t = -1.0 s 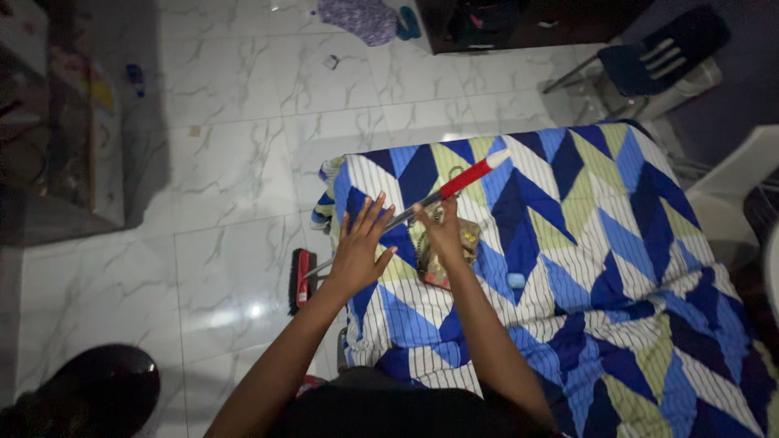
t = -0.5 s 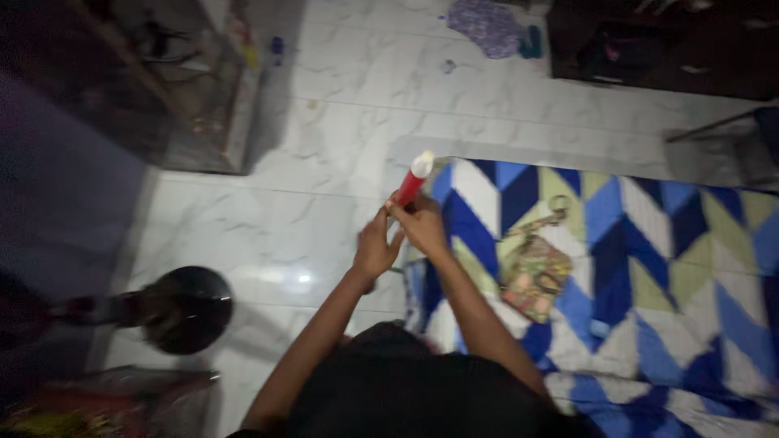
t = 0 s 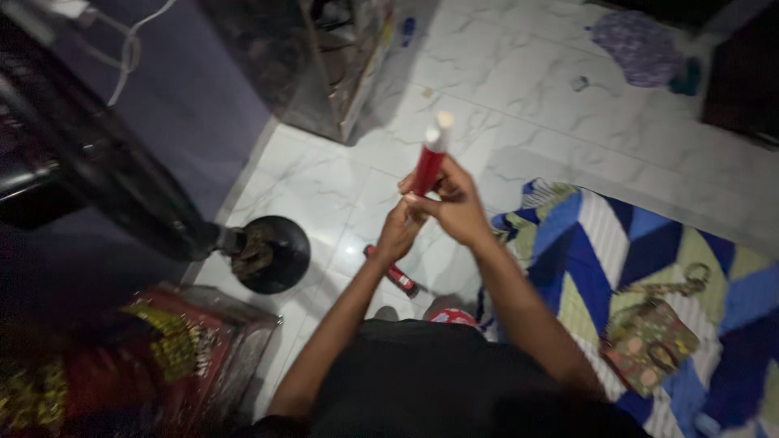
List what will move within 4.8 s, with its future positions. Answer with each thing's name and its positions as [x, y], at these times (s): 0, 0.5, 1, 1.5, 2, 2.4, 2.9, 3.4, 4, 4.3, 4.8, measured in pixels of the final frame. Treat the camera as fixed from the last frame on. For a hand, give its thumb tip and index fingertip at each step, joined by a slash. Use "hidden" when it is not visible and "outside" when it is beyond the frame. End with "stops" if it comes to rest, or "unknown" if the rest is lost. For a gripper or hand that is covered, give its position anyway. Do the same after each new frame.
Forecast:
broom with red head and red grip: [411, 213] [370, 200] [409, 116] [299, 74] [260, 70] [271, 16] outside [313, 5] [290, 38] [346, 41] outside
left hand: [427, 211]/[426, 197] [385, 197]/[385, 199] [430, 124]/[421, 129] [327, 76]/[325, 99] [281, 77]/[282, 95] [301, 39]/[304, 45] [286, 11]/[286, 31] [346, 35]/[342, 40] [322, 63]/[316, 73] [377, 64]/[371, 77] [369, 31]/[364, 26]
right hand: [407, 198]/[413, 173] [363, 165]/[379, 180] [428, 84]/[435, 90] outside/[355, 11] outside/[293, 10] outside outside outside outside outside outside

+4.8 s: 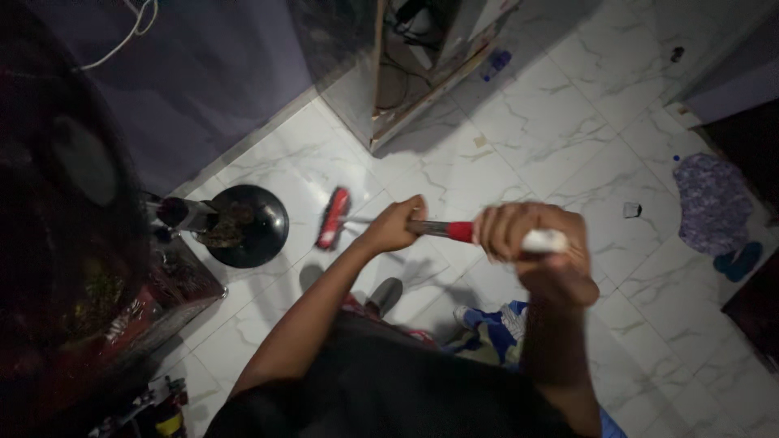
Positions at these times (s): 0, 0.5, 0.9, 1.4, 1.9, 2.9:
broom with red head and red grip: [399, 225] [394, 241] [467, 226] [459, 238] [487, 285] [540, 345]
left hand: [423, 225]/[420, 215] [405, 243]/[415, 234] [486, 228]/[483, 222] [463, 260]/[467, 241] [567, 263]/[574, 263] outside/[601, 430]
right hand: [542, 250]/[518, 258] [452, 244]/[457, 272] [501, 250]/[508, 273] [468, 230]/[471, 250] [487, 271]/[486, 285] [536, 332]/[536, 321]

